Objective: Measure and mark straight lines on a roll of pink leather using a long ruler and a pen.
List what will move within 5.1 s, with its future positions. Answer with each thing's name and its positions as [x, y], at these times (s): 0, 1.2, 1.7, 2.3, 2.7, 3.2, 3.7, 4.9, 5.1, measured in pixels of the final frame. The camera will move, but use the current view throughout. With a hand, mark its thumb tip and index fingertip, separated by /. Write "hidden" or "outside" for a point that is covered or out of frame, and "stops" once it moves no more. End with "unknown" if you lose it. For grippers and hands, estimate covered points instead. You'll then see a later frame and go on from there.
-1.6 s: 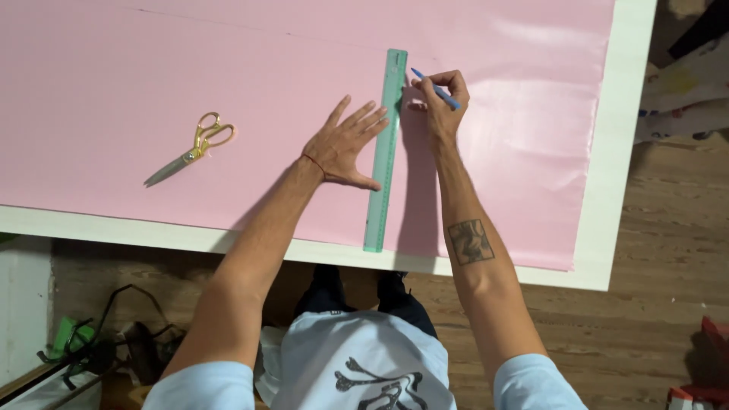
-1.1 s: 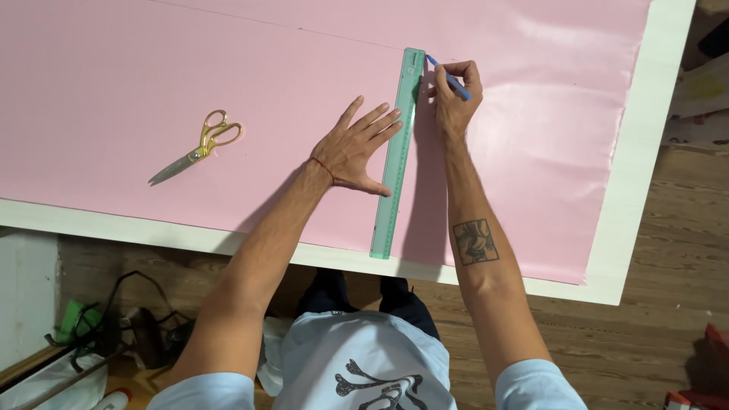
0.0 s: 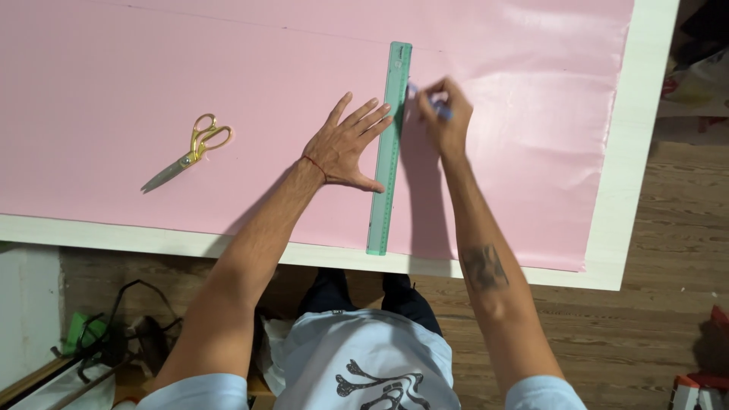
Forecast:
blue ballpoint pen: [429, 101] [476, 292] [481, 268] stops
gold-handled scissors: [193, 155] [193, 155] [193, 155] [193, 155] [193, 155] [193, 155] [193, 155] [174, 165] [173, 167]
left hand: [382, 196]/[387, 119] [199, 189]/[156, 154] [168, 181]/[157, 166] [168, 182]/[158, 160] [169, 181]/[159, 160] [169, 180]/[160, 161] [165, 182]/[156, 164] [160, 184]/[148, 167] [160, 183]/[150, 166]
right hand: [421, 93]/[424, 97] [459, 283]/[456, 286] [478, 268]/[453, 274] [477, 263]/[452, 267] [477, 261]/[452, 266] [476, 261]/[452, 267] [477, 260]/[452, 268] [477, 265]/[452, 272] [478, 268]/[455, 273]

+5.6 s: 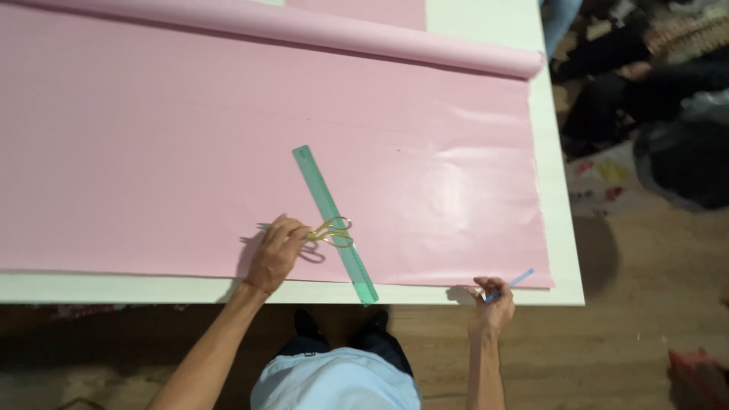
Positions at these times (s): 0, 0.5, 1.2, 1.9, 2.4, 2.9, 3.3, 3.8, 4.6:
green plastic ruler: [335, 225] [335, 225] [335, 225] [332, 228] [274, 162] [264, 159] [275, 168] [274, 168] [298, 173]
blue ballpoint pen: [508, 286] [552, 296] [541, 260] [465, 216] [470, 214] [428, 222] [435, 232] [443, 222] [404, 207]
gold-handled scissors: [314, 235] [469, 190] [477, 220] stops
left hand: [307, 241]/[308, 232] [467, 201]/[467, 193] [353, 195]/[352, 191] [303, 243]/[318, 219] [270, 205]/[259, 173] [250, 201]/[228, 171] [254, 204]/[230, 172] [259, 214]/[232, 177] [275, 218]/[261, 177]
right hand: [508, 284]/[494, 281] [551, 286]/[544, 278] [553, 254]/[537, 253] [476, 206]/[458, 209] [477, 207]/[463, 210] [448, 210]/[428, 219] [450, 214]/[429, 229] [451, 212]/[438, 230] [396, 201]/[394, 188]

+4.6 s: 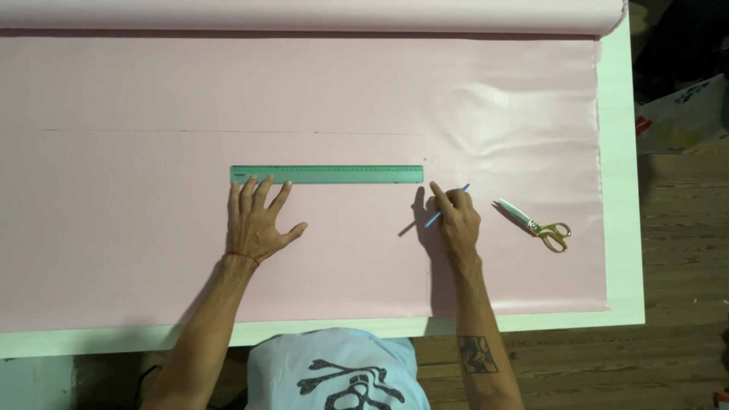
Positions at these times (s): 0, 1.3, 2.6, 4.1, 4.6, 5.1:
blue ballpoint pen: [447, 206] [472, 207] [275, 152] [299, 139] stops
right hand: [438, 200]/[435, 185] [453, 188]/[456, 189] [256, 156]/[269, 153] [281, 134]/[294, 138] stops

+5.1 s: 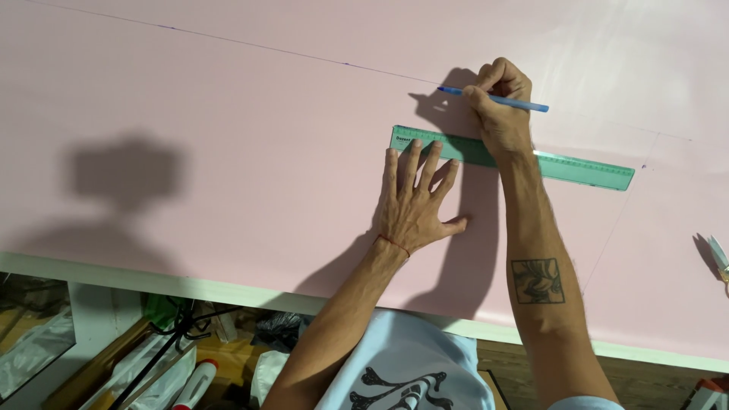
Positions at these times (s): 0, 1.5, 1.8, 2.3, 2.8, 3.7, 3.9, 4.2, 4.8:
green plastic ruler: [513, 158] [501, 156] [497, 155] [502, 146] [519, 172] [524, 219] [542, 228] stops
blue ballpoint pen: [493, 98] [437, 126] [434, 125] [432, 118] [584, 179] [675, 285] [697, 298] [702, 295] [696, 298]
left hand: [466, 224]/[456, 160] [456, 223]/[441, 171] [456, 222]/[439, 170] [457, 220]/[442, 166] [465, 242]/[450, 178] [494, 281]/[472, 225] [494, 276]/[475, 229] [489, 270]/[473, 229] [489, 269]/[479, 231]
right hand: [466, 88]/[486, 94] [411, 125]/[428, 123] [408, 126]/[424, 123] [406, 120]/[424, 117] [573, 150]/[578, 145] [648, 268]/[659, 247] [660, 275]/[684, 253] stops

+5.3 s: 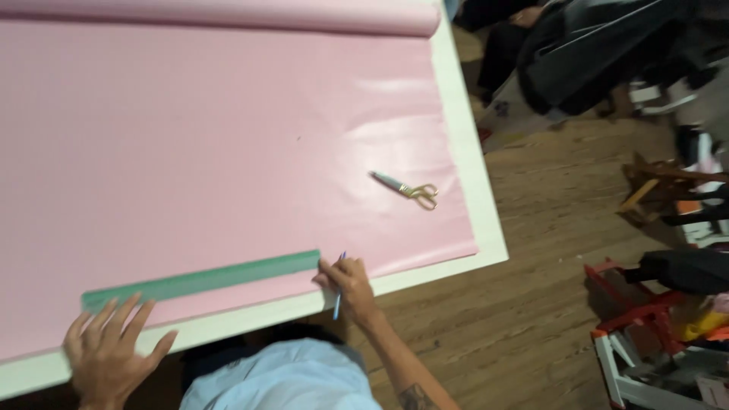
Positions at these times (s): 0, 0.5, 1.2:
left hand: [175, 329]/[148, 302] [175, 333]/[152, 309] [153, 328]/[132, 306]

